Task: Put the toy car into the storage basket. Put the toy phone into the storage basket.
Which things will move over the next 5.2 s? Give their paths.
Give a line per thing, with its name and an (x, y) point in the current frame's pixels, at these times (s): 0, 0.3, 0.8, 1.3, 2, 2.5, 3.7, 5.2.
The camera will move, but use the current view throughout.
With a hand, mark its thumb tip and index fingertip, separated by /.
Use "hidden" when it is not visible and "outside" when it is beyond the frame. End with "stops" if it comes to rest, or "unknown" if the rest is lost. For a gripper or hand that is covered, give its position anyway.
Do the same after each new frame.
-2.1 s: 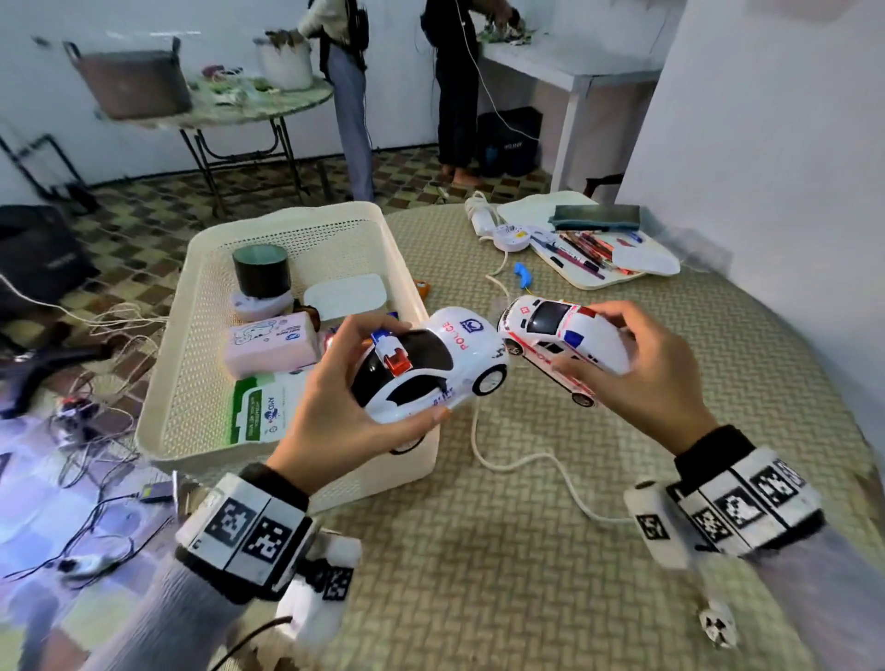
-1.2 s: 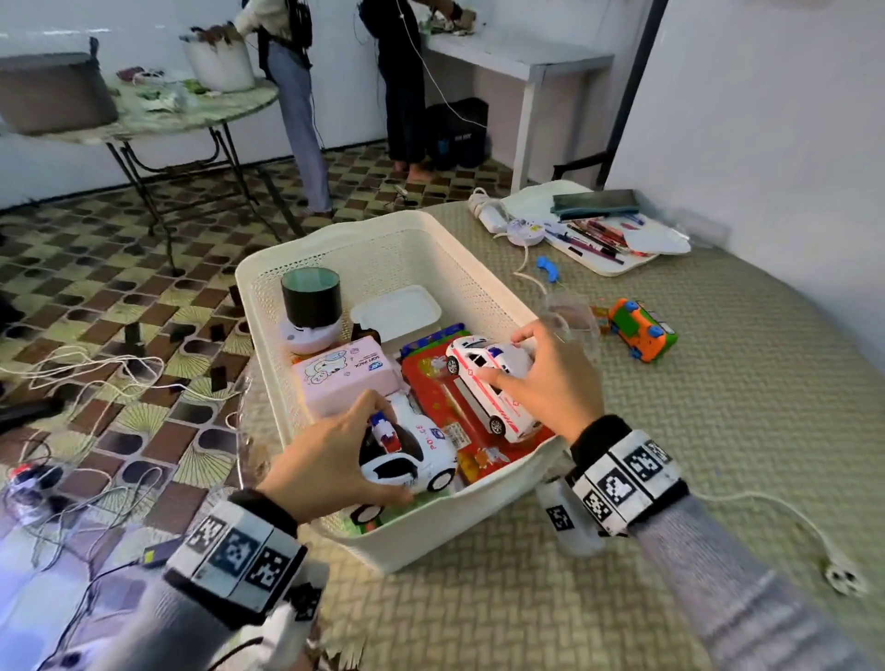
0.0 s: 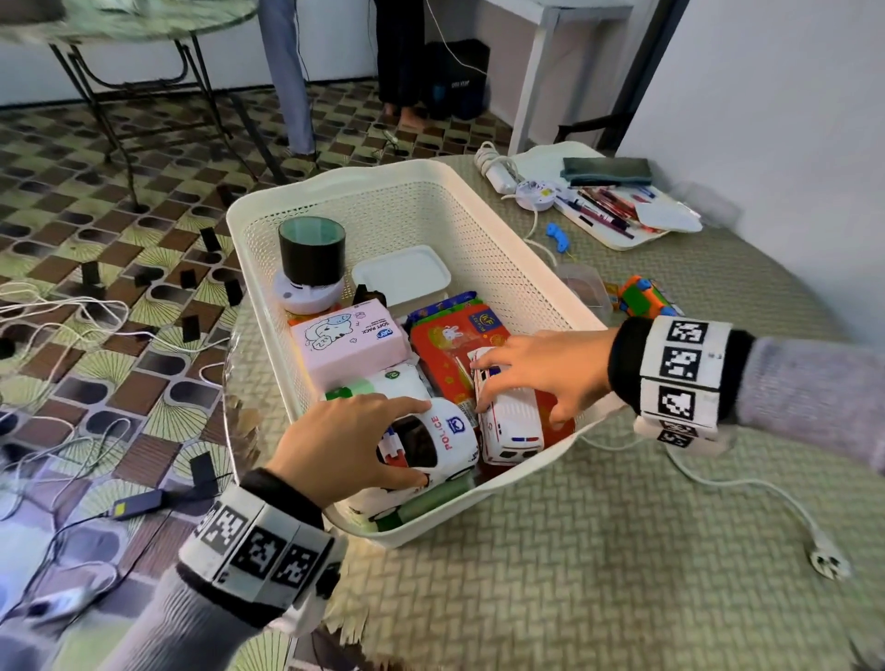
left hand: (439, 467)/(437, 390) (439, 469)/(437, 393) (432, 478)/(437, 407) (444, 481)/(437, 404) (451, 426)/(446, 384) (725, 549)/(725, 525) (789, 560)/(791, 541) (687, 336)/(658, 304)
right hand: (550, 421)/(477, 402) (528, 412)/(478, 393) (518, 428)/(484, 393) (513, 442)/(489, 403) (521, 363)/(515, 359) (736, 514)/(720, 482) (878, 602)/(859, 580) (679, 311)/(664, 299)

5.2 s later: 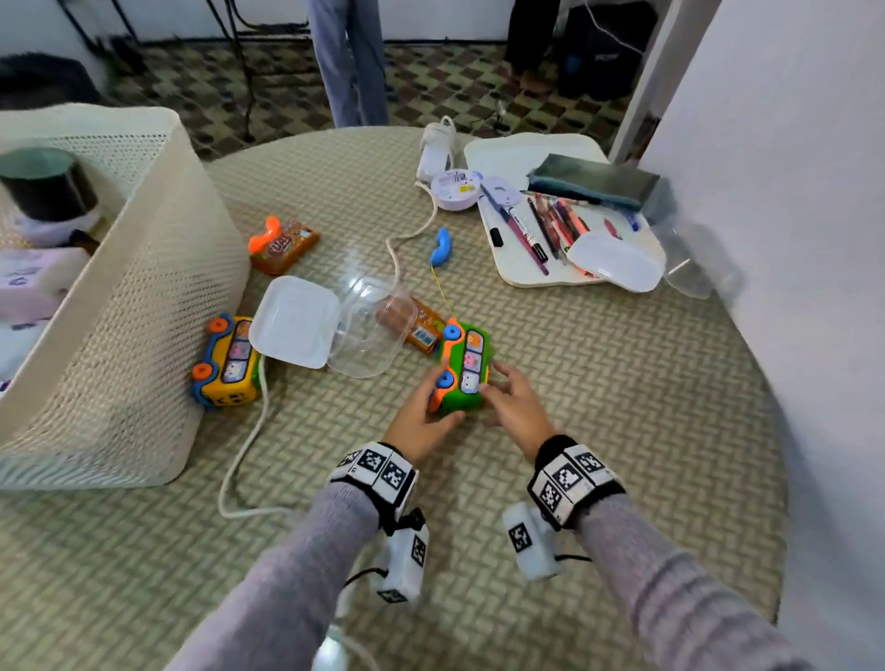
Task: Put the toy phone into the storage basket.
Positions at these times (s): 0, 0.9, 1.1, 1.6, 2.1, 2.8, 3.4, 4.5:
green toy phone bus: (462, 367) (295, 539) (291, 544) (291, 551) (221, 619) (138, 654) (149, 636) outside
blue toy handset: (441, 248) (508, 429) (503, 435) (446, 453) (375, 476) (303, 525) (252, 553) (125, 665)
left hand: (457, 421)/(447, 366) (307, 591)/(269, 511) (309, 588)/(263, 522) (308, 592)/(263, 524) outside/(206, 579) outside/(121, 609) outside/(151, 592) outside
right hand: (479, 385)/(490, 364) (468, 454)/(459, 430) (478, 473)/(464, 437) (434, 466)/(442, 455) (355, 513)/(350, 491) (222, 558)/(216, 521) (174, 578)/(185, 539) outside/(19, 665)

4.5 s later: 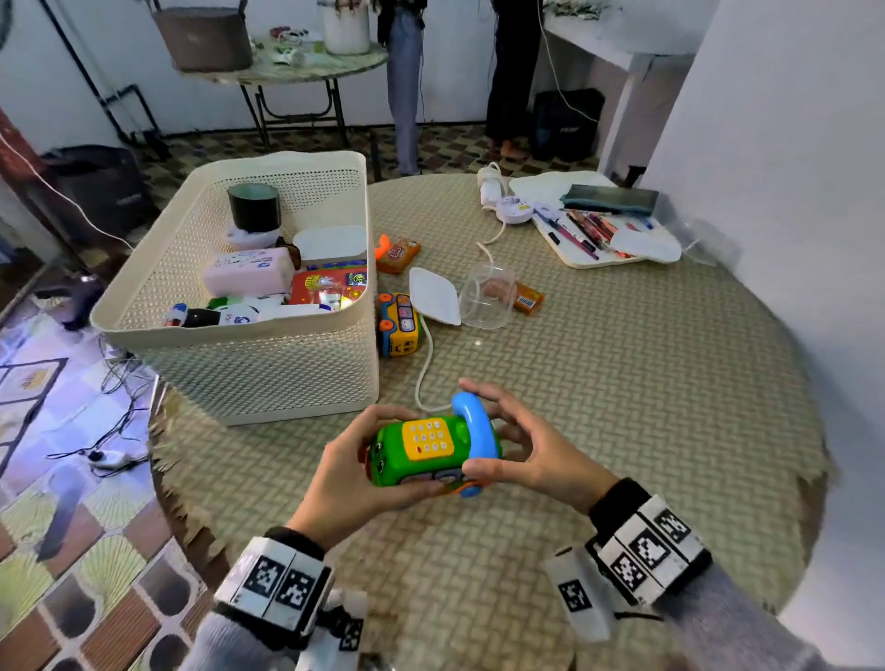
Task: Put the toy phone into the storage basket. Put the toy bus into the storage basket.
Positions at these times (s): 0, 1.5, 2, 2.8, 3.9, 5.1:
green toy phone bus: (422, 451) (194, 235) (228, 275) (223, 299) (240, 289) (240, 289)
blue toy handset: (477, 425) (236, 226) (228, 238) hidden (236, 268) (236, 268)
left hand: (438, 498)/(418, 426) (151, 289)/(134, 243) (148, 307)/(135, 250) (149, 309)/(137, 260) outside (188, 209)/(199, 204)
right hand: (464, 472)/(460, 390) (176, 264)/(189, 202) (205, 274)/(211, 248) (203, 302)/(212, 277) (8, 190)/(19, 194) (218, 235)/(235, 226)

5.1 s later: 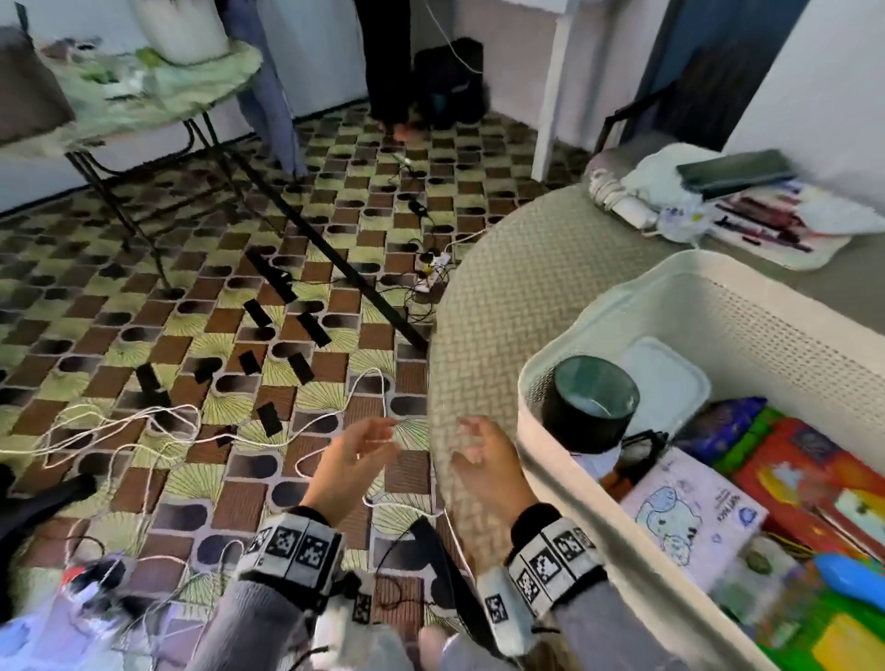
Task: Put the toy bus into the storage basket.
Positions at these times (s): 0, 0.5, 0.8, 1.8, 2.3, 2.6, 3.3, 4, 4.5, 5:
yellow toy phone bus: hidden hidden hidden hidden (771, 360) (771, 360) (810, 401) (767, 390) (691, 306) (670, 300)
orange toy handset: hidden (616, 341) (616, 341) (616, 341) (600, 343) (597, 341) (601, 344) (603, 344) (602, 320) (609, 308)
left hand: (397, 443)/(401, 424) (414, 332)/(420, 318) (414, 286)/(423, 275) (532, 247)/(541, 246) (596, 255)/(601, 255) (621, 262)/(625, 260) (756, 408)/(809, 427) (738, 396)/(765, 408) (677, 321)/(679, 314) (666, 310)/(671, 316)
right hand: (454, 455)/(455, 422) (464, 372)/(475, 355) (469, 344)/(486, 334) (589, 327)/(603, 323) (586, 344)/(610, 347) (588, 338)/(602, 345) (588, 343)/(601, 347) (592, 342)/(604, 348) (592, 319)/(601, 323) (599, 307)/(608, 313)

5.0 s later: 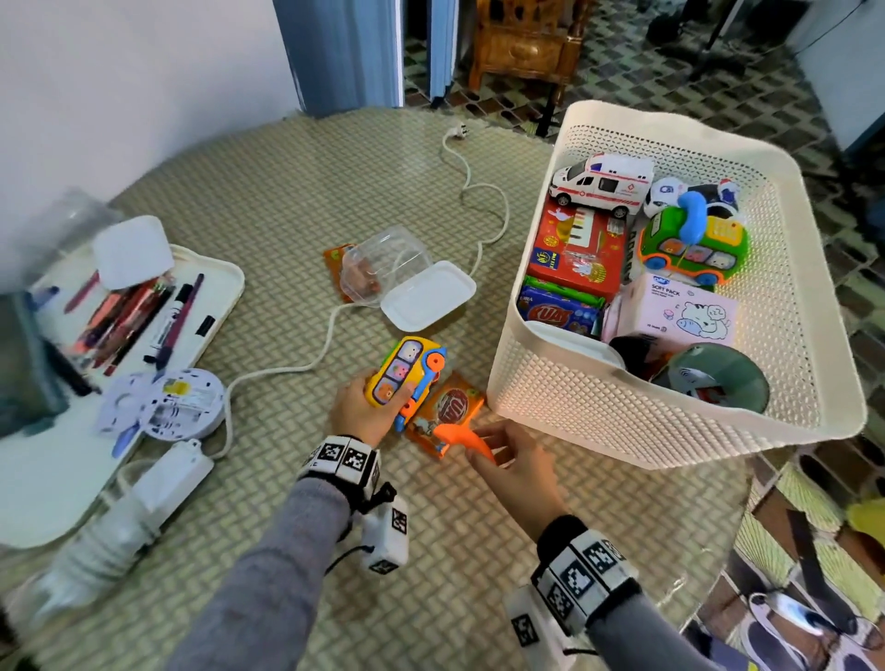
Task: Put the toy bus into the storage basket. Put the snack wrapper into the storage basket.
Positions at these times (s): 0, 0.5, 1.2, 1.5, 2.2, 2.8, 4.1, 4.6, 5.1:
yellow toy phone bus: (405, 379) (408, 419) (574, 437) (794, 392) (882, 308) (740, 309) (604, 211) stops
orange toy handset: (465, 439) (485, 444) (636, 384) (833, 338) outside (812, 273) (594, 180) stops
left hand: (417, 382)/(390, 382) (421, 437)/(385, 386) (640, 499)/(578, 377) (876, 460)/(850, 313) outside (790, 362)/(741, 264) (566, 278)/(521, 248) (566, 283)/(524, 248) (543, 303)/(529, 265)
right hand: (469, 451)/(475, 437) (486, 454)/(493, 433) (656, 400)/(646, 363) (878, 364)/(859, 322) outside (839, 335)/(775, 226) (612, 219)/(603, 162) (610, 218)/(598, 168) (650, 191)/(621, 162)

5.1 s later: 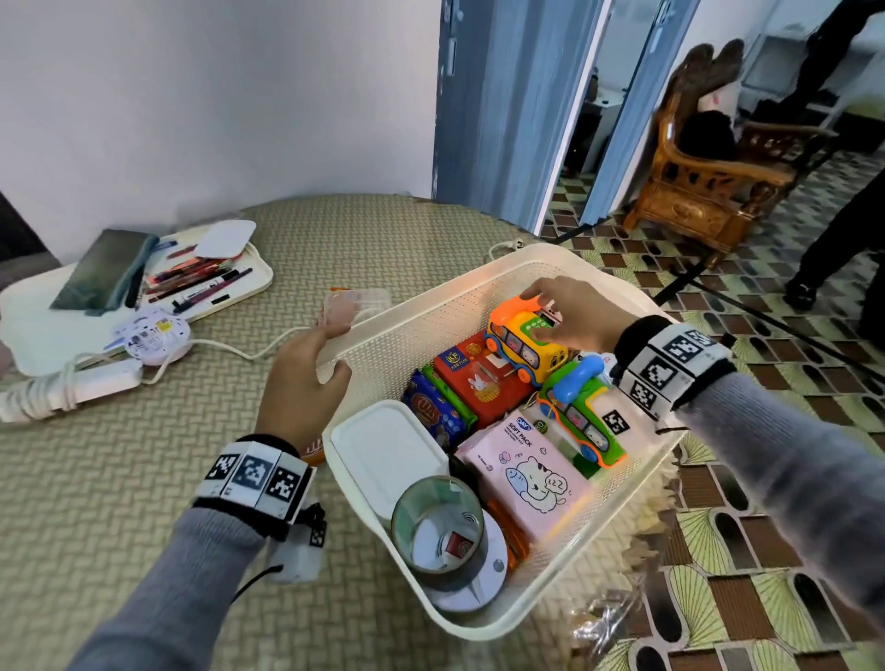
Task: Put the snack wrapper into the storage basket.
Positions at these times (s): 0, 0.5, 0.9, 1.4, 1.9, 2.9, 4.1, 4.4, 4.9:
orange snack packet: (315, 451) (315, 451) (315, 451) (315, 451) (301, 453) (288, 410) (319, 389) (315, 387) (290, 385)
orange snack packet: (339, 304) (339, 304) (339, 304) (339, 304) (339, 304) (339, 304) (327, 329) (287, 334) (246, 304)
left hand: (342, 367)/(347, 332) (230, 418)/(233, 380) (56, 494)/(68, 464) (51, 538)/(69, 519) (128, 474)/(146, 460) (248, 325)/(261, 319) (321, 340)/(351, 318) (283, 341)/(300, 321) (251, 302)/(255, 284)
right hand: (532, 332)/(522, 298) (330, 301)/(320, 287) (123, 425)/(118, 420) (221, 530)/(222, 517) (293, 453)/(290, 423) (267, 391)/(290, 382) (307, 367)/(325, 365) (300, 365)/(321, 364) (274, 361)/(296, 359)

